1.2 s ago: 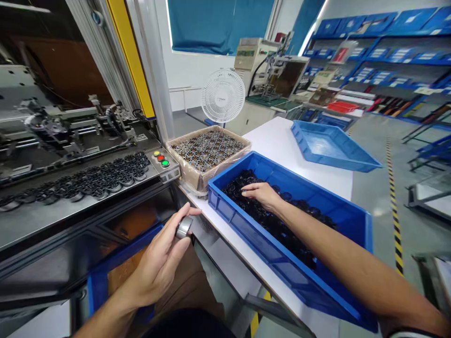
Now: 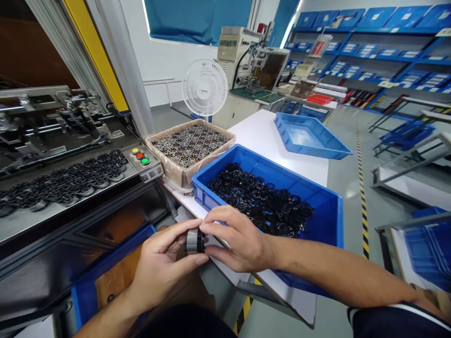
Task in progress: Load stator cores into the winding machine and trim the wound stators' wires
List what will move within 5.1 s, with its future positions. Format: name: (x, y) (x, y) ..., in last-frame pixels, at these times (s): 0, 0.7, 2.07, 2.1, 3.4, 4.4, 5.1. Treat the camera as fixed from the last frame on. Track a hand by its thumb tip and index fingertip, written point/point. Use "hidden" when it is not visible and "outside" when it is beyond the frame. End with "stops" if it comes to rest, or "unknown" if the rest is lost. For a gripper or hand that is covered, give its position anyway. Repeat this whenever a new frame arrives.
silver stator core: hidden hidden hidden hidden (193, 176) (201, 225) (202, 226)
black plastic insulator cap: hidden hidden hidden hidden (220, 193) (210, 226) (210, 229)
left hand: (207, 256)/(204, 222) (208, 267)/(208, 227) (60, 172)/(63, 166) (81, 164)/(83, 156) (194, 177)/(192, 171) (212, 243)/(207, 211) (212, 238)/(211, 208)
right hand: (208, 250)/(201, 233) (208, 261)/(201, 244) (226, 200)/(221, 197) (226, 200)/(220, 199) (225, 193)/(221, 188) (214, 236)/(208, 219) (212, 244)/(208, 222)

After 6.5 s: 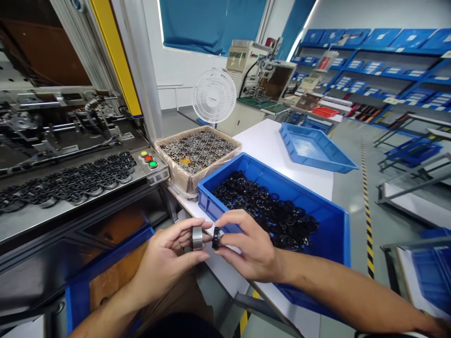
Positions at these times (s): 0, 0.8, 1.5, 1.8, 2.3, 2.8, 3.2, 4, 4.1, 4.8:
silver stator core: (197, 238) (204, 248) (206, 251) (209, 253) (171, 235) (21, 212) hidden hidden hidden hidden
black plastic insulator cap: (216, 238) (213, 249) (214, 253) (216, 255) hidden hidden hidden hidden hidden hidden
left hand: (209, 255)/(206, 221) (215, 264)/(218, 231) (218, 271)/(222, 234) (217, 271)/(220, 232) (172, 242)/(181, 217) (23, 215)/(23, 211) (140, 162)/(138, 156) (186, 149)/(181, 146) (188, 149)/(183, 151) (216, 265)/(216, 228)
right hand: (219, 251)/(216, 250) (218, 258)/(216, 242) (218, 267)/(217, 244) (218, 265)/(215, 247) (220, 241)/(212, 218) (217, 230)/(210, 219) (231, 211)/(229, 212) (230, 207)/(233, 206) (231, 201)/(231, 200) (224, 243)/(220, 239)

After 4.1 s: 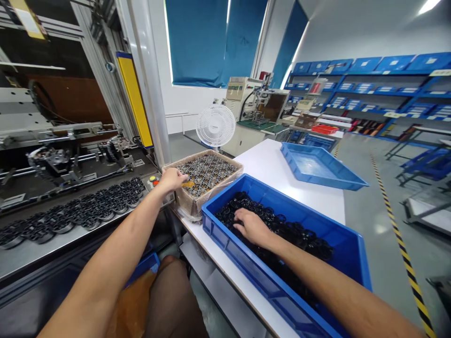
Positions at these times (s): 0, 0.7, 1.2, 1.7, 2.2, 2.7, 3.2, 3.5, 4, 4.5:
silver stator core: hidden (208, 274) (206, 272) (208, 269) (192, 251) (185, 264) (194, 272) (206, 281) (199, 283) (201, 286)
black plastic insulator cap: hidden (217, 277) (215, 275) (215, 273) (190, 258) hidden hidden hidden hidden hidden
black plastic insulator cap: hidden hidden hidden hidden hidden hidden (212, 279) (215, 283) (208, 284) (209, 287)
left hand: (191, 175)/(187, 176) (217, 296)/(216, 255) (219, 297)/(216, 254) (209, 280)/(214, 247) (193, 257)/(195, 240) (190, 276)/(194, 247) (207, 295)/(204, 255) (220, 304)/(216, 263) (216, 305)/(211, 264) (216, 311)/(212, 266)
right hand: (234, 225)/(234, 223) (224, 270)/(219, 266) (222, 282)/(215, 268) (215, 293)/(213, 254) (241, 218)/(242, 213) (240, 228)/(241, 225) (220, 275)/(211, 274) (223, 277)/(213, 276) (215, 293)/(209, 275) (215, 303)/(212, 274)

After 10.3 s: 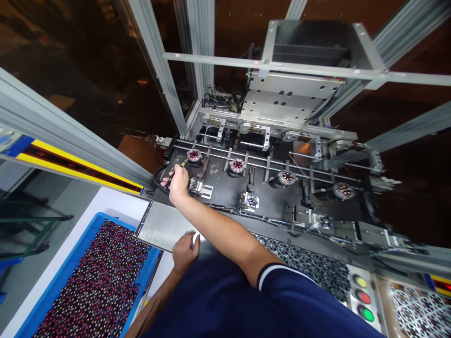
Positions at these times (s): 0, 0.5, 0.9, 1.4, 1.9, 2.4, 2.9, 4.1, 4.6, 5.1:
green and black wire cutters: (180, 167) (150, 199) (221, 191) (224, 186) (217, 203) (281, 207) (281, 204) (344, 222) (346, 219) (317, 269)
right hand: (177, 167)/(175, 167) (149, 200)/(150, 193) (221, 189)/(219, 186) (225, 182)/(223, 183) (221, 202)/(218, 198) (290, 207)/(283, 205) (291, 203)/(285, 202) (364, 225)/(352, 220) (368, 222)/(354, 218) (345, 293)/(315, 259)

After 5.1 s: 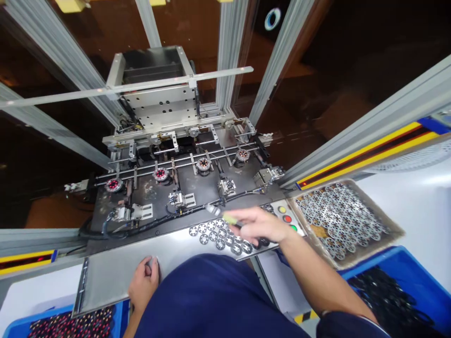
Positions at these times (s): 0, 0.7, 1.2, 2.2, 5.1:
green and black wire cutters: (230, 220) (163, 258) (173, 250) stops
red wire-wound stator: (113, 185) (113, 185) (113, 185) (113, 187) (120, 269)
red wire-wound stator: (161, 175) (161, 175) (161, 175) (157, 175) (137, 267)
right hand: (235, 225)/(220, 213) (165, 277)/(164, 262) (165, 183)/(162, 177) (160, 181)/(155, 175) (260, 155)/(254, 150)

